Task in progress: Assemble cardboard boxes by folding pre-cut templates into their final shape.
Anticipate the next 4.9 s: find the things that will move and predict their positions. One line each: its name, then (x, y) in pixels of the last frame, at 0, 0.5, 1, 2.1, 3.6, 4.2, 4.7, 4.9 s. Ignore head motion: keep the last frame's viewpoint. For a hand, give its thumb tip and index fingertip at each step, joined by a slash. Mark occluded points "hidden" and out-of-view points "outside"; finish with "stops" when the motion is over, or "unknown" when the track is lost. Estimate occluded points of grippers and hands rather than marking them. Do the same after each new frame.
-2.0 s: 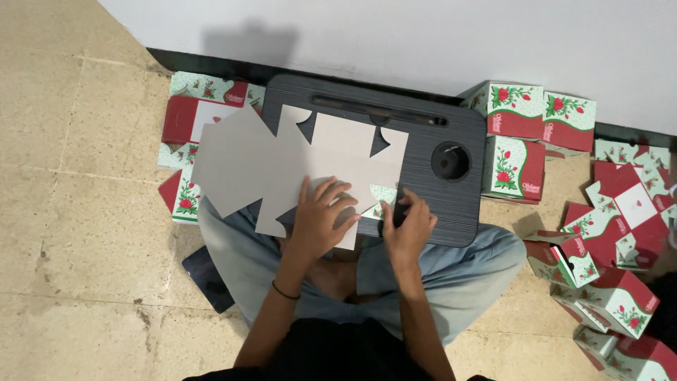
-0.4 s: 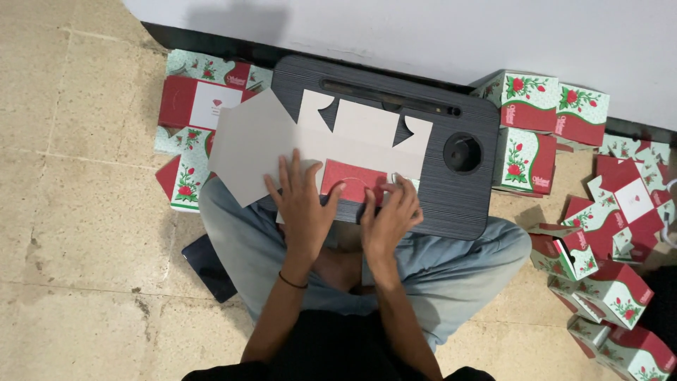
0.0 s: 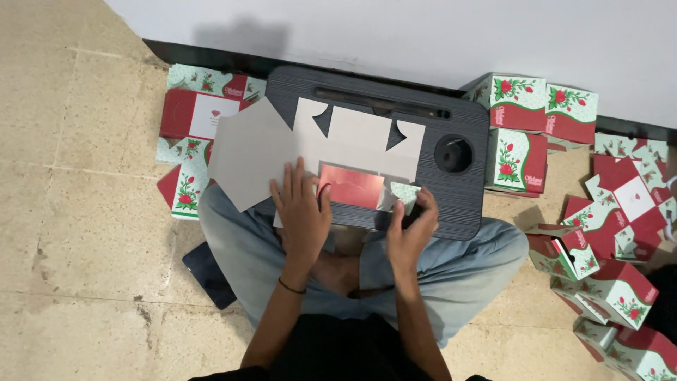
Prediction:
red and green floral cardboard box template: (323, 157) (353, 168) (382, 183) (382, 172) (391, 167) (389, 167) (389, 170) (387, 174)
left hand: (331, 187)/(320, 183) (369, 224)/(346, 187) (359, 229)/(364, 217) (364, 201)/(346, 171) (322, 198)/(291, 182) (314, 201)/(308, 179) (345, 204)/(334, 191) (334, 208)/(325, 210)
right hand: (399, 203)/(420, 196) (445, 225)/(445, 225) (455, 226)/(471, 228) (373, 211)/(392, 203) (356, 202)/(386, 199) (354, 199)/(377, 201) (351, 203)/(374, 202) (362, 225)/(379, 213)

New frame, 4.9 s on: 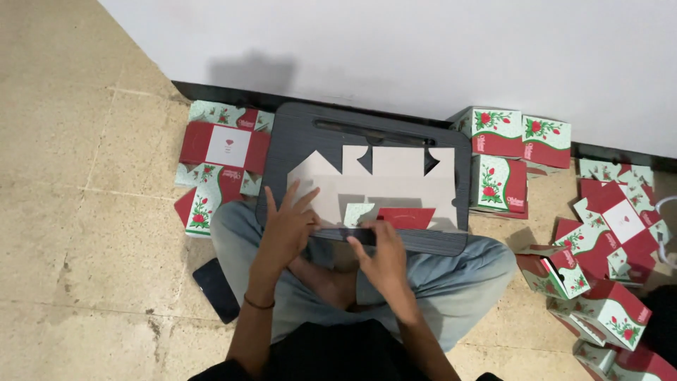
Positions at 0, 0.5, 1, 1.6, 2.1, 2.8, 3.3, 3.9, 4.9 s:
red and green floral cardboard box template: (372, 190) (358, 265) (359, 220) (427, 202) (417, 207) (413, 198) (408, 198) (392, 192) (379, 182)
left hand: (322, 222)/(314, 224) (273, 272)/(292, 278) (265, 219)/(253, 210) (340, 242)/(354, 223) (343, 218)/(331, 219) (340, 202)/(326, 193) (336, 204)/(326, 196) (319, 210)/(325, 206) (335, 194)/(324, 194)
right hand: (349, 238)/(366, 227) (393, 228)/(374, 188) (397, 225)/(402, 210) (424, 234)/(433, 239) (420, 249)/(414, 270) (345, 211)/(363, 203) (364, 232)/(381, 214) (368, 214)/(378, 197) (360, 204)/(391, 184)

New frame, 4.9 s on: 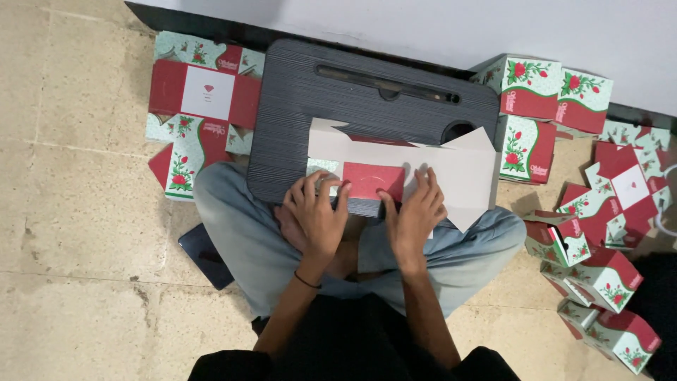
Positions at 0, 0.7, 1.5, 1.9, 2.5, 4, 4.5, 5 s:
red and green floral cardboard box template: (404, 171) (383, 181) (359, 168) (358, 166) (349, 162) (354, 171) (397, 171) (395, 182)
left hand: (351, 185)/(339, 184) (332, 189)/(320, 195) (357, 192)/(346, 181) (362, 188)/(346, 180) (362, 196)/(380, 195) (316, 230)/(315, 234) (296, 211)/(290, 210) (387, 281)/(388, 281)
right hand: (378, 194)/(416, 174) (395, 263)/(407, 217) (372, 192)/(396, 179) (373, 193)/(401, 182) (406, 210)/(403, 204) (443, 210)/(462, 207) (502, 194)/(523, 199) (440, 192)/(452, 174)

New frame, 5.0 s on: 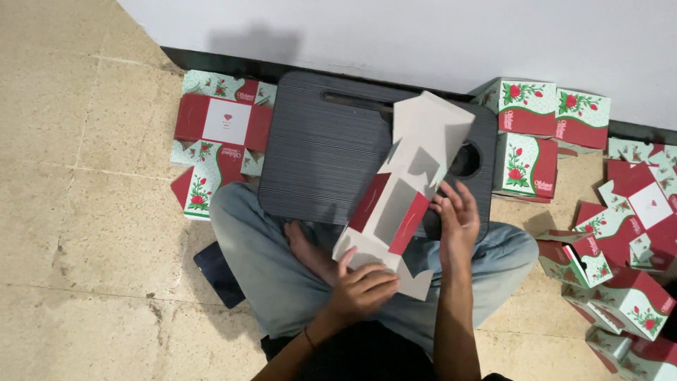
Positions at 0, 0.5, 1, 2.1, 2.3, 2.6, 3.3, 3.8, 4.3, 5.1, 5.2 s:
red and green floral cardboard box template: (402, 190) (371, 180) (395, 178) (353, 183) (350, 183) (347, 185) (346, 193) (363, 171) (354, 173) stops
left hand: (396, 284)/(398, 284) (424, 252)/(431, 245) (374, 225)/(395, 220) (373, 212)/(366, 216) (366, 211)/(368, 217) (366, 212)/(368, 218) (358, 258)/(355, 220) (313, 214)/(305, 186) (350, 203)/(352, 196) (342, 204)/(350, 206) (343, 201)/(351, 206)
right hand: (446, 200)/(457, 184) (492, 226)/(486, 224) (368, 295)/(386, 291) (415, 223)/(413, 221) (413, 221)/(407, 219) (412, 223)/(407, 221) (398, 226)/(399, 221) (403, 224)/(401, 222) (399, 223)/(395, 221) (389, 222)/(386, 222) (388, 223)/(384, 223)

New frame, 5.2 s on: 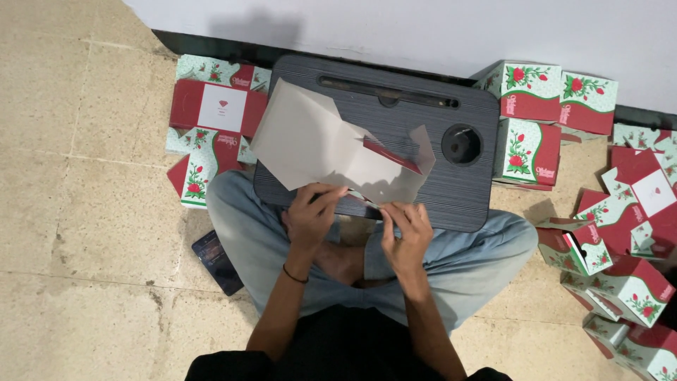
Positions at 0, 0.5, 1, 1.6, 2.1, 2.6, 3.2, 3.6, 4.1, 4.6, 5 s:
red and green floral cardboard box template: (345, 151) (364, 157) (379, 169) (352, 144) (386, 181) (391, 184) (383, 183) (394, 184) (393, 175) (387, 175) (394, 178)
left hand: (338, 183)/(346, 187) (355, 193)/(368, 194) (363, 213)/(353, 184) (381, 200)/(369, 170) (353, 208)/(363, 194) (356, 211)/(363, 211) (362, 212)/(366, 212) (376, 215)/(370, 213) (345, 217)/(339, 214) (342, 203)/(333, 207) (354, 205)/(346, 211)
right hand: (384, 206)/(380, 206) (383, 206)/(377, 205) (391, 232)/(386, 224) (406, 193)/(417, 164) (336, 258)/(337, 248) (402, 217)/(395, 214) (377, 218)/(365, 216) (382, 216)/(377, 215) (390, 210)/(373, 207) stops

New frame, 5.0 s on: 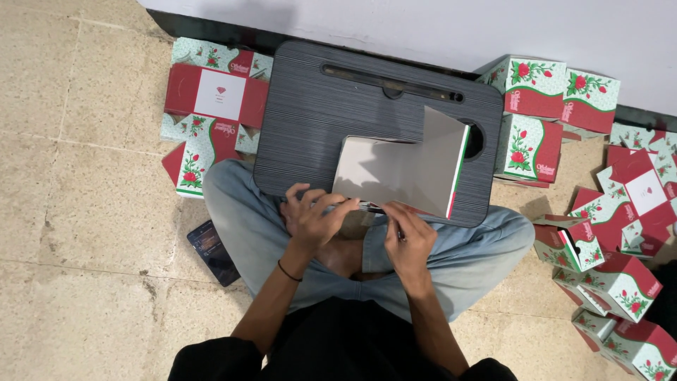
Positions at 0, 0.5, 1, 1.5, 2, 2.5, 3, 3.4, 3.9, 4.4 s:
red and green floral cardboard box template: (400, 171) (401, 173) (402, 160) (412, 158) (411, 160) (407, 160) (402, 162) (400, 164) (423, 181) (556, 215)
left hand: (358, 199)/(351, 204) (371, 205)/(362, 207) (339, 194)/(342, 187) (364, 136)/(370, 98) (383, 178)/(385, 136) (374, 192)/(386, 170) (366, 195)/(382, 188) (366, 201)/(378, 188) (398, 232)/(403, 200) (356, 238)/(358, 220)
right hand: (393, 206)/(378, 202) (389, 209)/(383, 213) (445, 171)/(433, 183) (487, 143)/(503, 99) (441, 169)/(447, 147) (437, 199)/(436, 166) (427, 198)/(428, 190) (428, 202)/(426, 190) (376, 221)/(426, 195) (507, 224)/(574, 245)

